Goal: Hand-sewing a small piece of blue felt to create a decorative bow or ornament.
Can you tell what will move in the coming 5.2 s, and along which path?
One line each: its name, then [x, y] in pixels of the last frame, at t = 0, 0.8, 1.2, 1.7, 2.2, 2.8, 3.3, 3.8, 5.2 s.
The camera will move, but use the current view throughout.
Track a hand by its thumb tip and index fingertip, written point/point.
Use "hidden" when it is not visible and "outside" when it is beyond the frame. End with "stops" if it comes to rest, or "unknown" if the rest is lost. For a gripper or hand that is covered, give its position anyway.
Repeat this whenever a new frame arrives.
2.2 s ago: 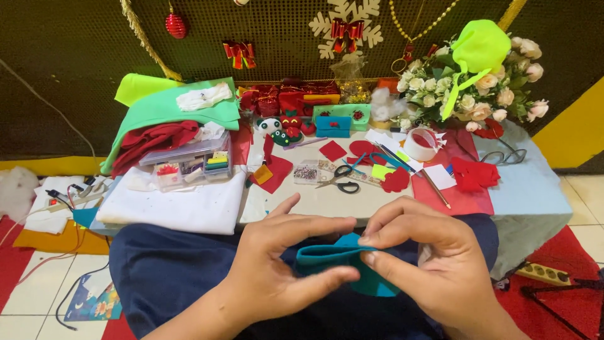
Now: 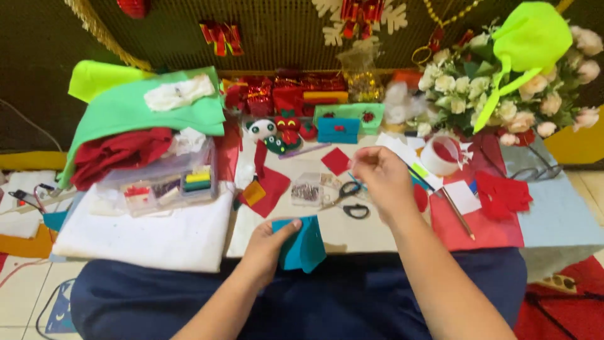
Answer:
folded teal felt piece: [300, 243] [302, 247] [301, 244] [301, 242] [300, 242] [301, 242] [301, 243] [301, 242] [297, 257]
teal felt pouch with red bow: [338, 130] [372, 53] [346, 45] [365, 30] [375, 49] [361, 59] [348, 116] [339, 122] [339, 122]
black-handled scissors: [345, 198] [345, 198] [345, 198] [345, 198] [345, 198] [345, 198] [345, 198] [345, 198] [391, 171]
left hand: [295, 226]/[300, 226] [301, 228]/[302, 231] [300, 225]/[303, 228] [300, 222]/[301, 225] [299, 222]/[299, 225] [300, 223]/[301, 225] [300, 222]/[301, 225] [301, 227]/[302, 229] [295, 237]/[298, 241]
right hand: [351, 178]/[355, 163] [382, 88]/[396, 76] [374, 87]/[401, 61] [395, 86]/[410, 68] [402, 86]/[399, 77] [395, 93]/[390, 79] [366, 126]/[370, 118] [371, 126]/[380, 118] [376, 179]/[403, 179]

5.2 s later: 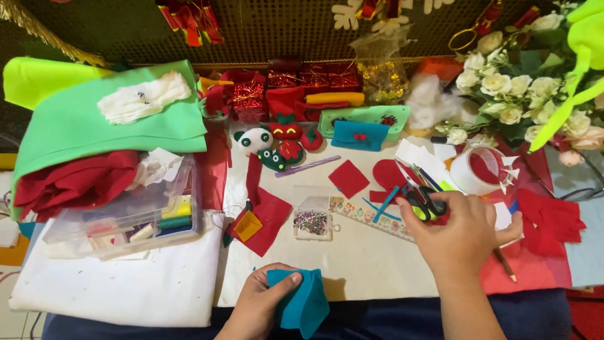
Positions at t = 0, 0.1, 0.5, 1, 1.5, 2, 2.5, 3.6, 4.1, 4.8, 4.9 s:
black-handled scissors: [420, 196] [412, 194] [406, 195] stops
right hand: [399, 202]/[434, 204] [393, 206]/[429, 205] [329, 246]/[333, 235] [329, 239]/[334, 234] [327, 237]/[332, 233] [323, 243]/[328, 242] [323, 245]/[327, 244] [454, 230]/[358, 192] [447, 229]/[356, 180] stops

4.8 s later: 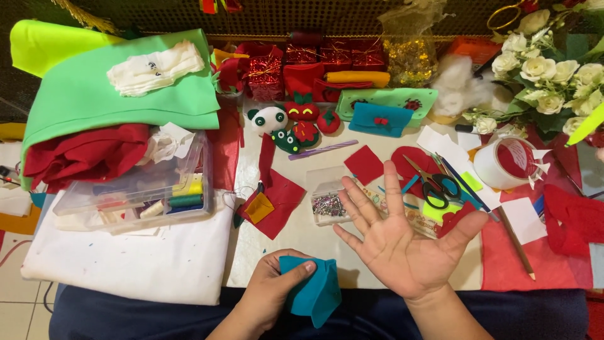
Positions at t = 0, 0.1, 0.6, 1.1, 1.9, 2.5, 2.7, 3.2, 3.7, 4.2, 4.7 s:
folded teal felt piece: [313, 290] [314, 290] [314, 290] [314, 288] [313, 287] [314, 287] [315, 287] [316, 288] [309, 290] [295, 304] [284, 300]
left hand: [311, 266]/[314, 268] [311, 265]/[314, 269] [312, 265]/[314, 268] [311, 264]/[314, 267] [311, 266]/[314, 266] [311, 267]/[314, 269] [310, 266]/[314, 267] [311, 267]/[315, 267] [310, 269]/[312, 270] [301, 263]/[306, 253] [299, 252]/[307, 244]
right hand: [483, 219]/[382, 162] [481, 219]/[382, 162] [436, 229]/[357, 178] [398, 216]/[359, 183] [439, 221]/[431, 264] [331, 320]/[338, 261] [328, 317]/[341, 265] [418, 304]/[426, 316] [352, 307]/[388, 270] [199, 216]/[193, 194] [194, 202]/[212, 188]

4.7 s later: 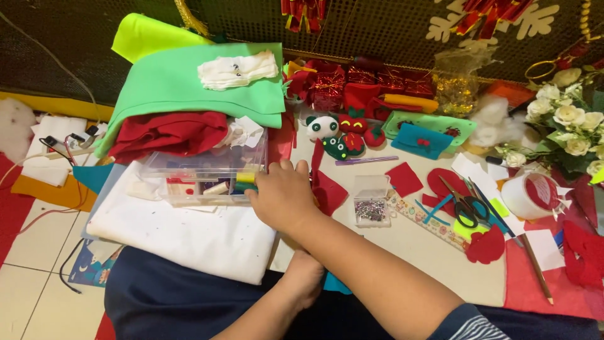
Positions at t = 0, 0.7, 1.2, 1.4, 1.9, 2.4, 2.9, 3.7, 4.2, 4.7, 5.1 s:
folded teal felt piece: [337, 283] [336, 279] [348, 268] [346, 265] [327, 232] stops
teal thread spool: [243, 186] [246, 189] [295, 204] [357, 207] [423, 238] [413, 244] [416, 252] [393, 273] [390, 274] [385, 252] [385, 269]
left hand: [342, 249]/[346, 244] [341, 243]/[347, 244] [346, 251]/[351, 248] [347, 249]/[346, 248] [321, 222]/[318, 193] [348, 249]/[351, 216] [367, 275]/[361, 223] [379, 276]/[382, 278] [384, 281]/[381, 266] [389, 302]/[360, 282] [367, 264]/[368, 266]
right hand: [250, 191]/[265, 182] [251, 200]/[258, 184] [303, 214]/[304, 199] [367, 222]/[366, 203] [434, 243]/[430, 226] [422, 256]/[421, 233] [423, 266]/[428, 244] [389, 285]/[400, 275] [387, 286]/[400, 276] [389, 271]/[404, 260] [385, 288]/[401, 274]

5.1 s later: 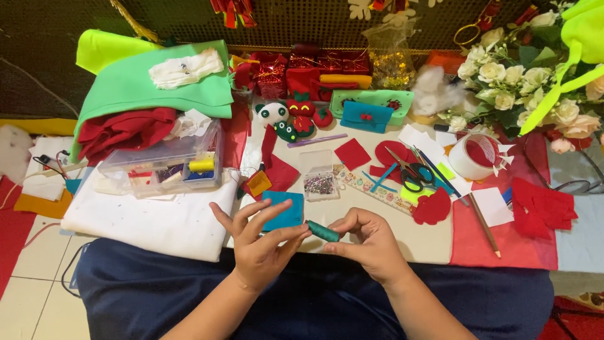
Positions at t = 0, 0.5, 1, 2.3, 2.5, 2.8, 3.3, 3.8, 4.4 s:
teal thread spool: [322, 231] [325, 227] [320, 229] [192, 168] [191, 167] [188, 169] [184, 173] stops
small orange felt square: [258, 183] [258, 183] [258, 183] [255, 184] [258, 178] [260, 177] [252, 173] [262, 188] [269, 193]
left hand: [306, 230]/[304, 229] [318, 244]/[307, 232] [315, 242]/[298, 240] [182, 184]/[194, 172] [180, 182]/[193, 171] [180, 182]/[187, 169] [271, 222]/[271, 188] [290, 211]/[291, 210] [278, 181]/[278, 183]
right hand: [328, 252]/[341, 237] [333, 243]/[340, 229] [327, 246]/[336, 234] [269, 181]/[271, 180] [274, 178]/[275, 177] [277, 167]/[271, 159] [285, 211]/[281, 183] [363, 193]/[354, 166] [485, 152]/[502, 135]

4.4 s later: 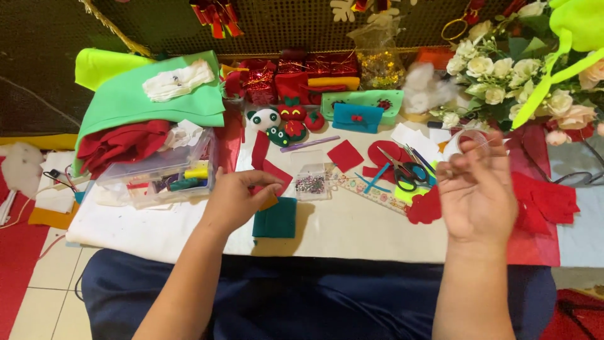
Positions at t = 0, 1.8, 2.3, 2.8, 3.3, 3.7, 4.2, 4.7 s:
folded teal felt piece: [276, 219] [275, 214] [283, 215] [323, 294] [346, 299] [345, 299] [342, 338] outside
small orange felt square: [267, 200] [256, 186] stops
left hand: [276, 188]/[276, 190] [273, 214]/[249, 206] [278, 218]/[276, 203] [292, 305]/[300, 294] outside/[313, 271] outside/[312, 262] outside/[320, 334] outside

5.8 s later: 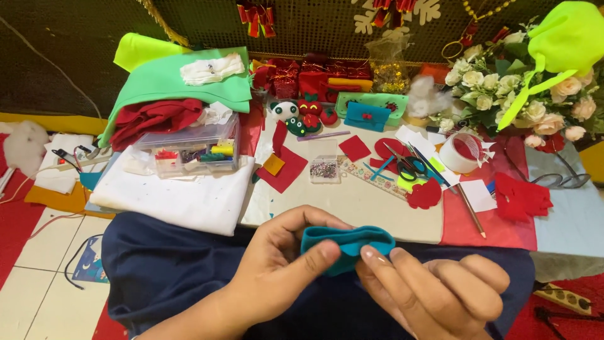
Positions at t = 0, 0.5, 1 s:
folded teal felt piece: [346, 248] [334, 251] [337, 264]
left hand: [336, 251]/[344, 232] [337, 256]/[338, 237] [338, 272]/[327, 232]
right hand: [370, 244]/[370, 249] [412, 264]/[398, 243] [393, 249]/[395, 234]

